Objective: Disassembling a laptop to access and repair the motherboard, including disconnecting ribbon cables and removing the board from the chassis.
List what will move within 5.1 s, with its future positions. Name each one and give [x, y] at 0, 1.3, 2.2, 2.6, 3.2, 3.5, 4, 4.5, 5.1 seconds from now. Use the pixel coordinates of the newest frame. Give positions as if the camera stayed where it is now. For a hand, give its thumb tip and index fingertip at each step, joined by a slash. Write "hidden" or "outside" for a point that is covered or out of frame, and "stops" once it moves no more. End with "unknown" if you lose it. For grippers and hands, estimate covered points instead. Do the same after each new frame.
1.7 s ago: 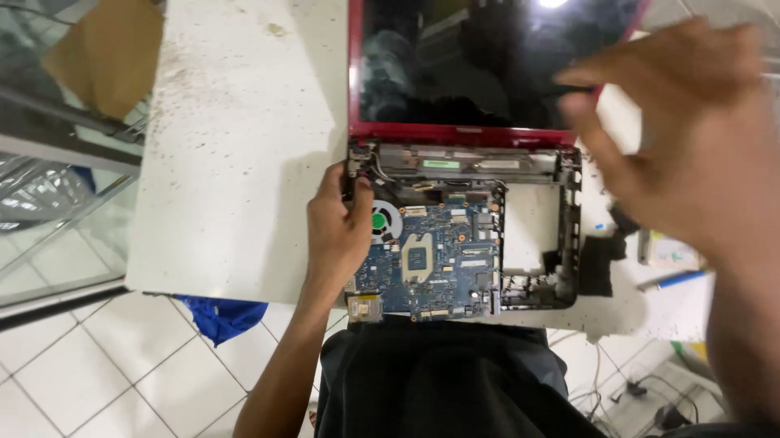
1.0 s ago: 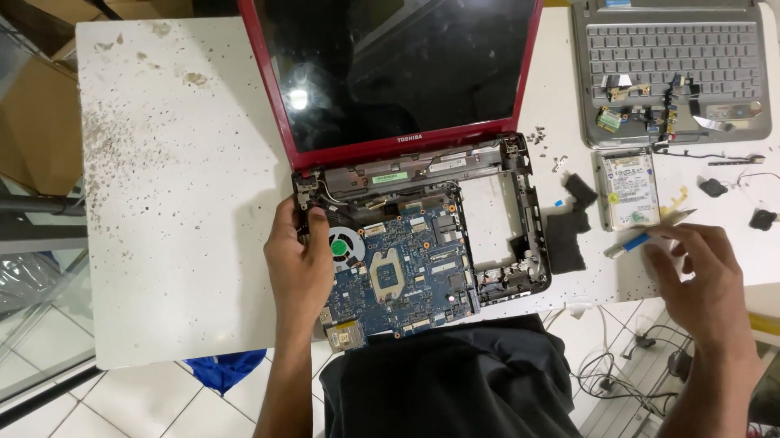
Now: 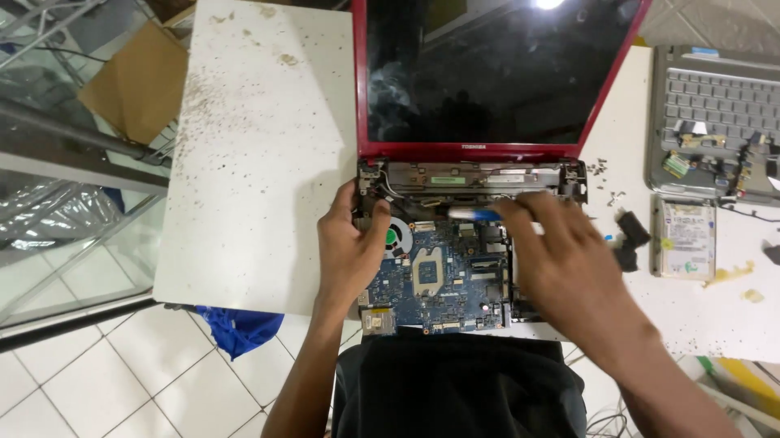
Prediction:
blue-handled craft knife: [495, 214] [385, 211] [390, 210] [390, 208] [420, 158] [506, 132] [745, 265] [755, 281] [734, 284]
left hand: [385, 204]/[378, 178] [403, 230]/[371, 177] [404, 222]/[374, 178] [406, 219]/[375, 178] [406, 218]/[381, 185] [407, 217]/[386, 191] [412, 210]/[390, 192] [416, 215]/[393, 195] [414, 214]/[388, 180]
right hand: [563, 239]/[499, 206] [420, 241]/[402, 212] [416, 220]/[407, 219] [418, 219]/[410, 216] [415, 169]/[419, 165] [495, 134]/[496, 135] [729, 265]/[746, 269] [736, 276]/[750, 291] [732, 274]/[754, 292]

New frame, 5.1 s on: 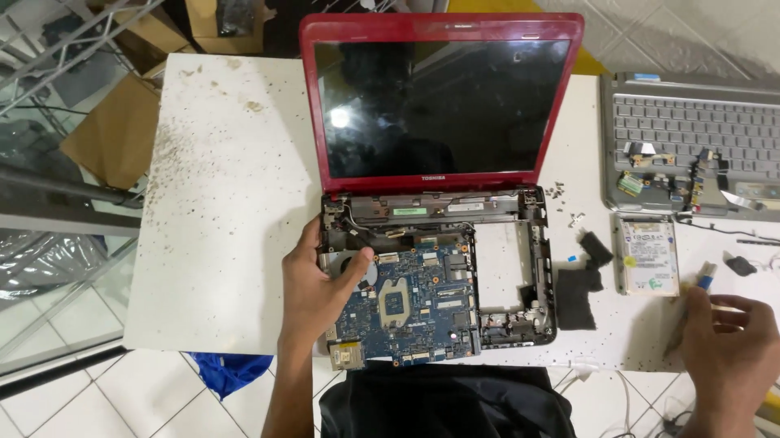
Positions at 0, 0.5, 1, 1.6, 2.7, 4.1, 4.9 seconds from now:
small thin metal tool: [728, 309] [652, 266] [577, 224] [566, 212] hidden hidden hidden
left hand: [368, 250]/[345, 217] [371, 248]/[350, 225] [368, 249]/[346, 219] [366, 251]/[344, 223] [354, 260]/[328, 218] [347, 262]/[322, 223] [306, 251]/[330, 228]
right hand: [694, 289]/[717, 306] [661, 255]/[666, 250] [590, 227]/[584, 214] [586, 212]/[590, 207] [320, 235]/[315, 228] [339, 233]/[327, 230] [330, 224]/[330, 233]

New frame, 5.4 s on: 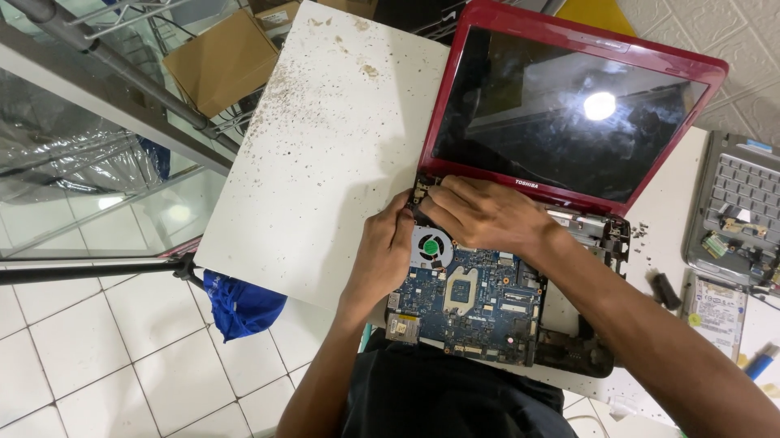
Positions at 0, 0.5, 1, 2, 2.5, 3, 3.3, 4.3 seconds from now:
right hand: [436, 201]/[437, 206] [438, 200]/[431, 203] [443, 199]/[427, 199] [438, 202]/[428, 201] [429, 199]/[439, 200] [434, 206]/[443, 206] [439, 207]/[454, 212] [479, 235]/[474, 219]

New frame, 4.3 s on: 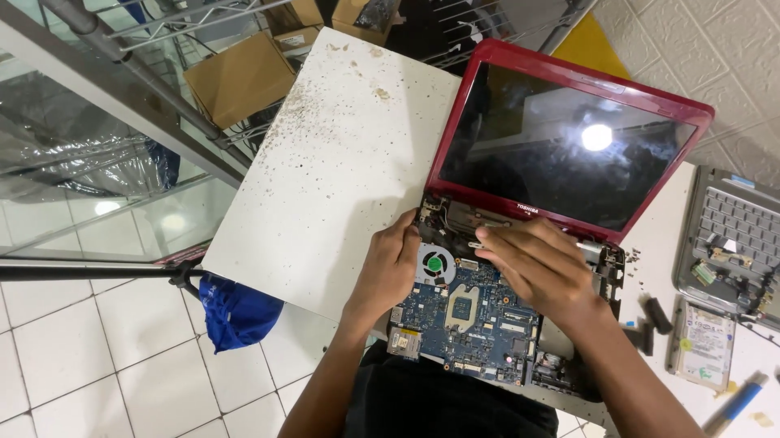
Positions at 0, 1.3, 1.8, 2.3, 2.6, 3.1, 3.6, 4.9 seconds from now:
left hand: [407, 236]/[430, 218] [418, 230]/[435, 209] [419, 229]/[434, 210] [422, 231]/[439, 212] [422, 235]/[441, 217] [428, 230]/[431, 205] [412, 220]/[422, 208] [401, 188]/[408, 182]
right hand: [480, 251]/[476, 236] [719, 347]/[723, 340] [726, 341]/[731, 340] [712, 332]/[708, 333] [582, 314]/[574, 302] [560, 306]/[550, 306] [554, 300]/[540, 317] [549, 312]/[549, 309]

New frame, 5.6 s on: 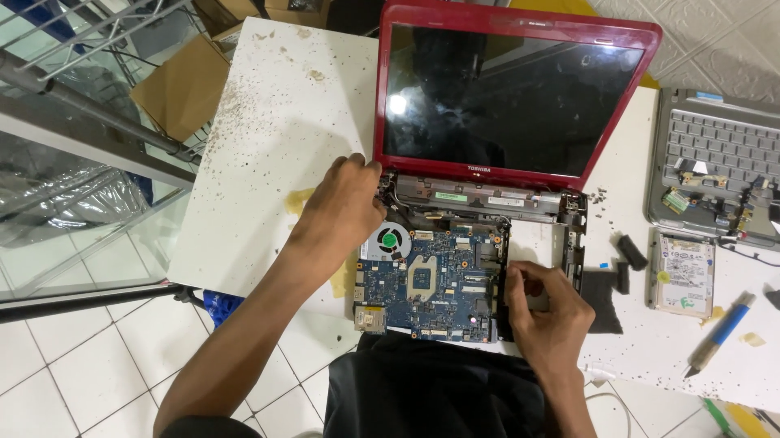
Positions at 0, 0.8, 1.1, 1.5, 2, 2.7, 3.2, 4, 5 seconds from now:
red Toshiba laptop: [479, 185] [476, 183] [476, 180] [477, 175] [477, 173] [501, 171] stops
blue-handled craft knife: [721, 333] [721, 333] [721, 333] [721, 333] [721, 333] [721, 333] [721, 333] [720, 320] [682, 299]
left hand: [369, 205]/[369, 188] [378, 205]/[372, 191] [339, 58]/[353, 52] [368, 54]/[395, 49] [369, 61]/[389, 57] [389, 67]/[399, 38] [385, 68]/[384, 39] [385, 68]/[384, 36] [381, 63]/[386, 30]
right hand: [511, 274]/[514, 267] [507, 283]/[506, 268] [513, 281]/[506, 263] [505, 285]/[505, 263] [509, 284]/[507, 262] [717, 367]/[717, 368] [744, 370]/[731, 372] [716, 318]/[721, 345] [657, 291]/[663, 283]

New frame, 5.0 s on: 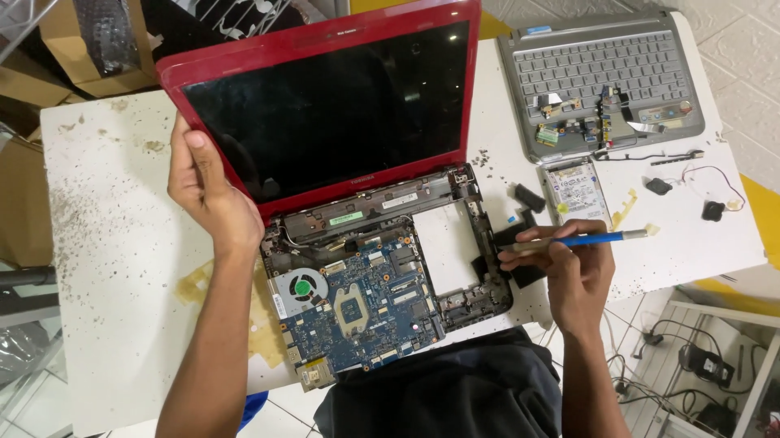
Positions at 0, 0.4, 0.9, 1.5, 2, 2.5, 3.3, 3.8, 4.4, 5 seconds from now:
red Toshiba laptop: [364, 192] [353, 195] [331, 209] [340, 205] [345, 197] [359, 194] [336, 204] [344, 204] stops
blue-handled craft knife: [575, 241] [420, 252] [264, 265] [261, 267] [509, 230] [613, 244] [562, 281] stops
left hand: [185, 133]/[175, 95] [161, 135]/[174, 97] [150, 142]/[170, 105] [196, 136]/[183, 98] [193, 134]/[229, 128] [189, 131]/[225, 133] [220, 230]/[208, 220] [255, 265]/[239, 277] [254, 248]/[218, 198] [190, 142]/[221, 160]
right hand: [552, 243]/[555, 232] [398, 265]/[417, 247] [273, 268]/[275, 257] [274, 262]/[275, 245] [523, 217]/[526, 220] [600, 236]/[598, 263] [595, 203]/[606, 228] [694, 237]/[680, 245] [602, 224]/[593, 255] [419, 285]/[425, 278]

